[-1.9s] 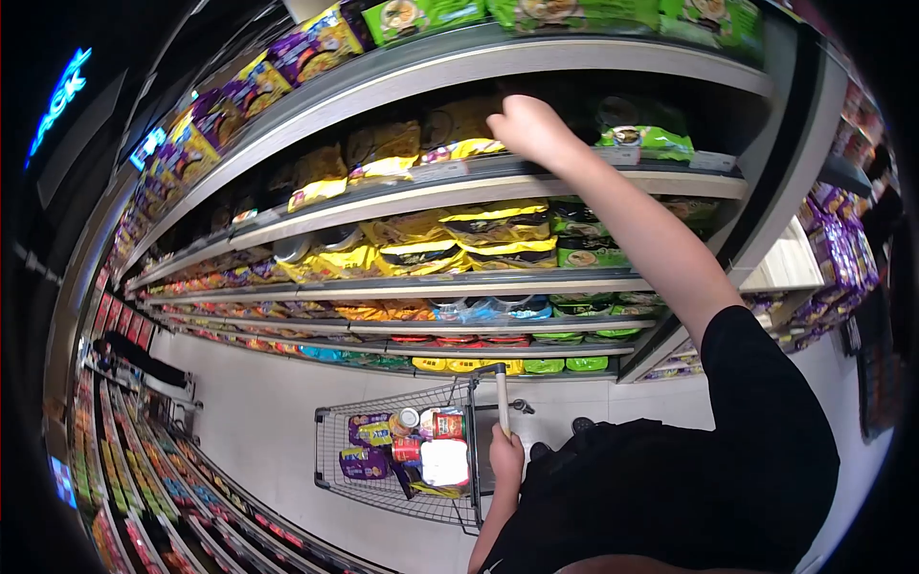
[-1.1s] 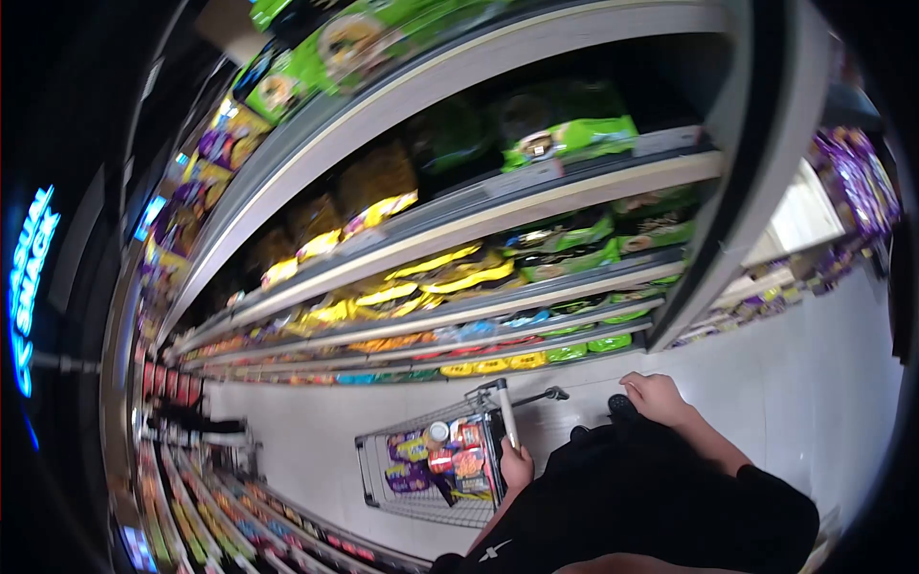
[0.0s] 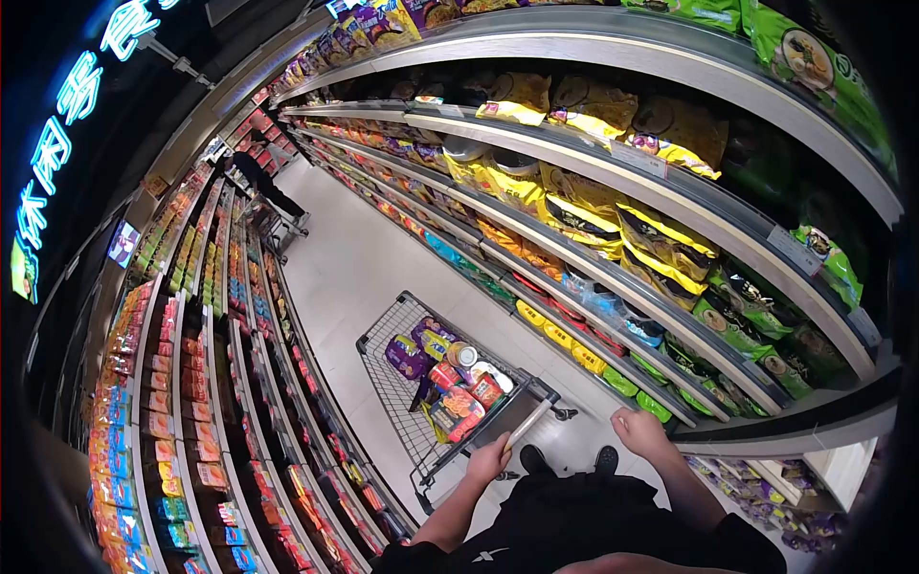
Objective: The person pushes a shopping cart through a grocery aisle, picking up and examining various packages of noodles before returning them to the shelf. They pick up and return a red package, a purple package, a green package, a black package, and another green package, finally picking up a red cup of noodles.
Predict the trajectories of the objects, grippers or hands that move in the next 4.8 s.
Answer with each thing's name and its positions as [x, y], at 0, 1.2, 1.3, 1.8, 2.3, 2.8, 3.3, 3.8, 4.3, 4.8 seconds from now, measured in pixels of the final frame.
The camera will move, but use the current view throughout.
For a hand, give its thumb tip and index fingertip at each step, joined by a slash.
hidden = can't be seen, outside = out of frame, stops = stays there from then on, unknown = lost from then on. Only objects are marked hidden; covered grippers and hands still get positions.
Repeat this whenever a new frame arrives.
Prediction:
wire shopping cart: [451, 387] [384, 324] [384, 317] [375, 283] [353, 249] [343, 234] [343, 203] [343, 203] [343, 203] [353, 222]
dark green noodle packet: [429, 93] [429, 93] [429, 93] [429, 93] [429, 93] [459, 95] [426, 101] [408, 185] [406, 168] [452, 87]
left hand: [510, 452]/[508, 434] [447, 378]/[448, 361] [442, 370]/[443, 353] [421, 332]/[422, 318] [403, 298]/[405, 286] [388, 283]/[393, 275] [395, 230]/[401, 226] [387, 161]/[388, 169] [370, 157]/[379, 162] [392, 245]/[393, 237]
right hand: [616, 423]/[616, 422] [502, 377]/[506, 376] [497, 361]/[501, 360] [485, 283]/[488, 286] [422, 105]/[427, 105] [464, 80]/[482, 76] [434, 103]/[442, 101] [426, 192]/[426, 193] [417, 165]/[416, 169] [465, 77]/[466, 82]

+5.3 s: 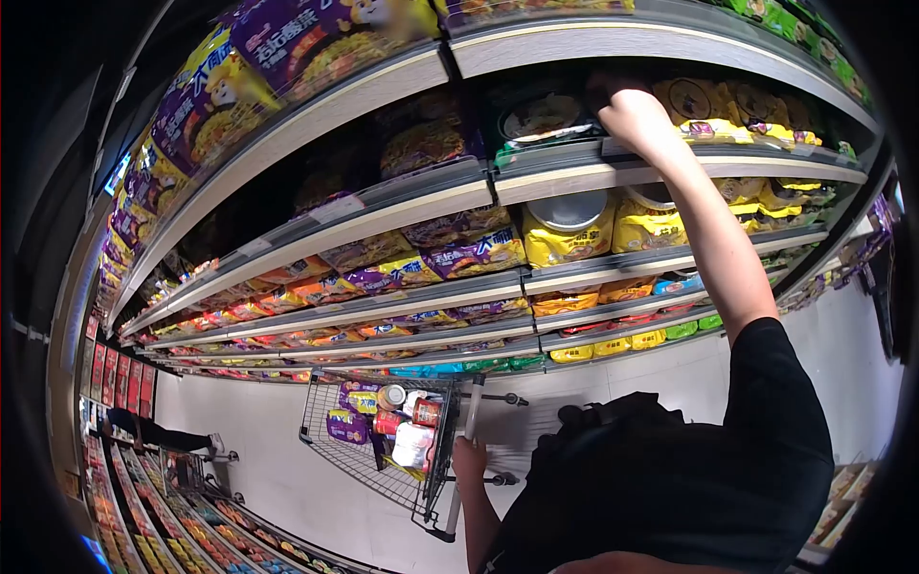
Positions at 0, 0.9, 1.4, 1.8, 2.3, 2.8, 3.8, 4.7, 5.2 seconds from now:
wire shopping cart: [391, 438] [399, 425] [389, 423] [374, 422] [352, 422] [346, 422] [399, 414] [478, 402] [486, 403]
left hand: [484, 440]/[468, 442] [474, 444]/[460, 439] [466, 440]/[452, 434] [453, 431]/[447, 429] [446, 436]/[438, 433] [440, 441]/[434, 436] [452, 445]/[446, 440] [507, 452]/[500, 447] [539, 430]/[534, 429]
right hand: [604, 105]/[605, 97] [594, 333]/[590, 328] [570, 329]/[566, 325] [500, 317]/[491, 307] [338, 161]/[355, 164] [375, 168]/[392, 171] [558, 456]/[559, 447] [680, 531]/[680, 523] [735, 455]/[733, 451]

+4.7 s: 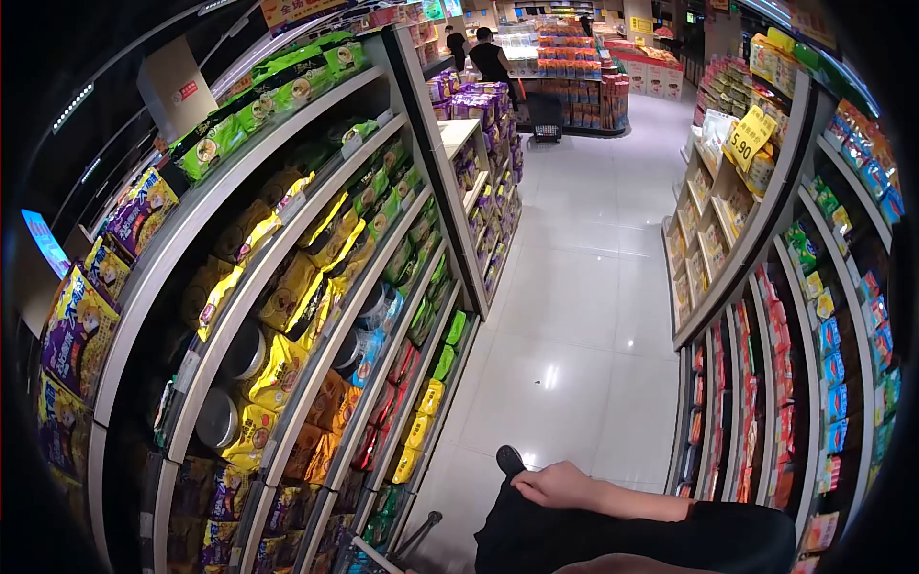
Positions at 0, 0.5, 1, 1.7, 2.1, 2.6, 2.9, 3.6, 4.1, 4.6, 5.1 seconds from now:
wire shopping cart: [359, 563] [375, 558] [379, 546] [390, 503] [401, 471] [398, 455] stops
lime green and black noodle packet: [355, 135] [355, 135] [355, 135] [355, 135] [355, 135] [355, 135] [351, 144] [379, 120] [417, 157] [399, 145] [352, 128]
left hand: [402, 570]/[394, 572] [409, 537]/[406, 539] [419, 490]/[413, 498] [449, 416]/[414, 433] [438, 378]/[409, 377] [411, 316]/[399, 314] [410, 313]/[404, 310] [396, 216]/[406, 223] [402, 169]/[403, 174] [392, 176]/[396, 183] [412, 267]/[415, 269]
right hand: [521, 489]/[518, 484] [485, 407]/[484, 405] [437, 349]/[436, 350] [437, 220]/[436, 222] [414, 155]/[411, 157] [368, 106]/[370, 105] [361, 127]/[361, 125] [397, 101]/[394, 108] [437, 130]/[436, 138] [415, 120]/[414, 126] [365, 107]/[362, 111]

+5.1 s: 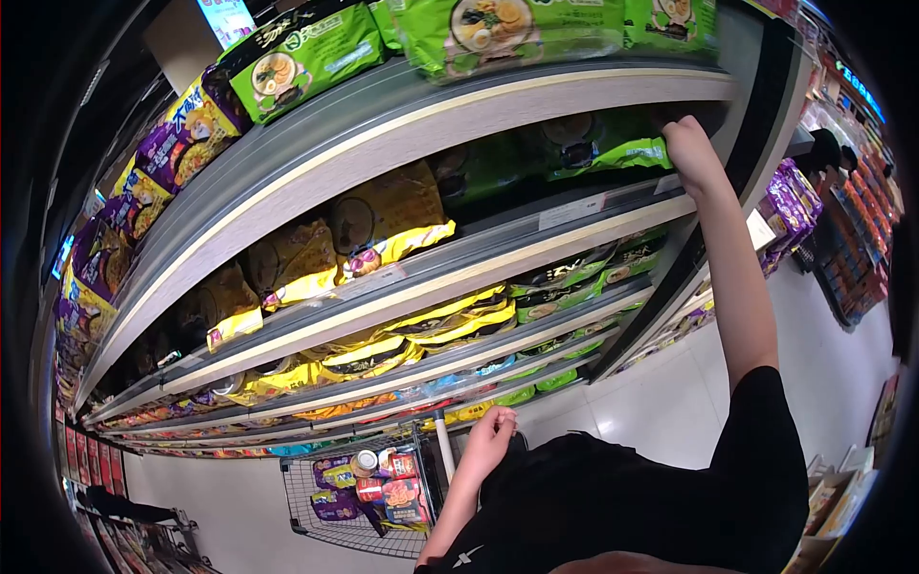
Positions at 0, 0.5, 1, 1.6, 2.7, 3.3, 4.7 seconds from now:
wire shopping cart: [365, 491] [365, 491] [365, 491] [365, 491] [381, 499] [397, 516] [481, 504]
lime green and black noodle packet: [610, 146] [583, 169] stops
left hand: [512, 417]/[515, 416] [516, 430]/[513, 423] [555, 418]/[557, 403] [609, 418]/[611, 406] [465, 503]/[457, 506] [487, 518]/[478, 523] [570, 500]/[556, 503]
right hand: [659, 122]/[651, 122] [651, 132]/[661, 123] [575, 412]/[569, 403] [628, 419]/[623, 410] [601, 486]/[596, 484] [641, 521]/[637, 516] [743, 435]/[738, 432]

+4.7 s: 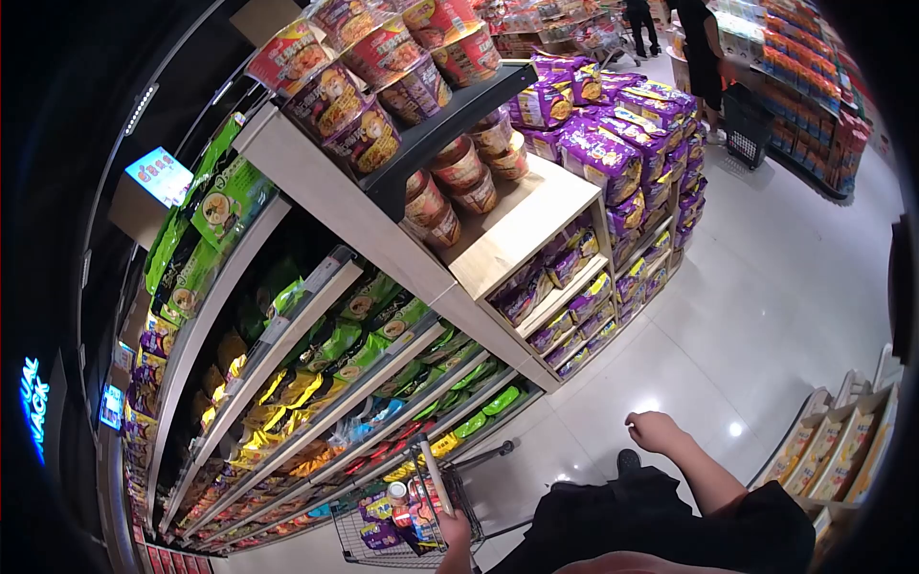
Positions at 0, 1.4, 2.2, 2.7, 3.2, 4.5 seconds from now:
wire shopping cart: [396, 517] [434, 495] [434, 495] [434, 495] [427, 495] [410, 515]
left hand: [457, 511]/[449, 514] [453, 508]/[450, 515] [440, 470]/[442, 471] [421, 492]/[423, 494] [475, 530]/[475, 530] [454, 553]/[461, 557]
right hand: [634, 432]/[630, 427] [551, 460]/[550, 456] [543, 478]/[543, 474] [516, 478]/[510, 476] [450, 446]/[442, 439] [430, 482]/[436, 476]

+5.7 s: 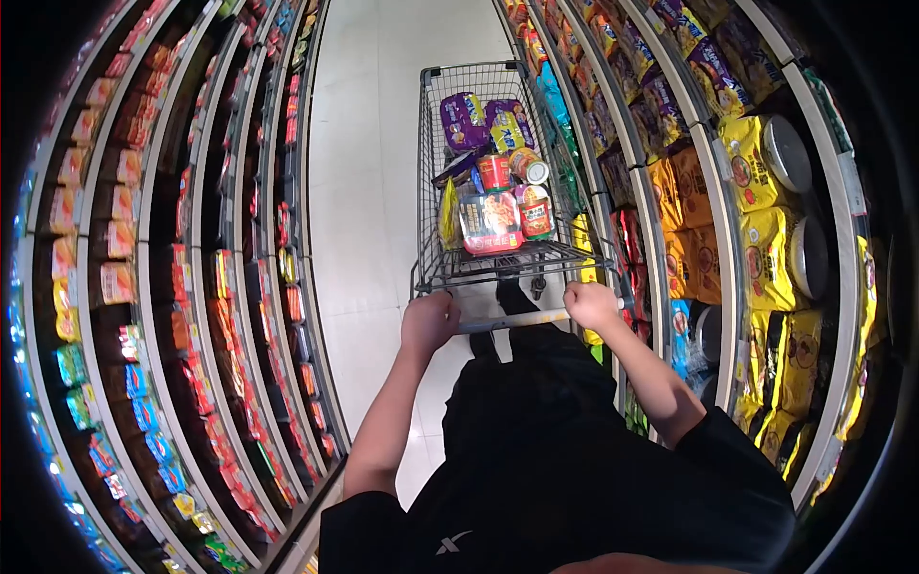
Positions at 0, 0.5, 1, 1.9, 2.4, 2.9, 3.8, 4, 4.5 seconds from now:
wire shopping cart: [491, 187] [487, 128] [480, 76] [464, 9] outside outside [462, 8] [463, 18] [467, 48]
left hand: [453, 308]/[447, 311] [448, 221]/[443, 227] [439, 138]/[433, 144] [427, 16]/[421, 23] outside outside [422, 11]/[416, 17] [422, 28]/[416, 35] [418, 76]/[413, 84]
right hand: [569, 293]/[572, 297] [563, 213]/[567, 219] [549, 127]/[554, 138] [510, 19]/[514, 28] outside outside [505, 13]/[509, 20] [510, 28]/[515, 37] [522, 74]/[526, 85]

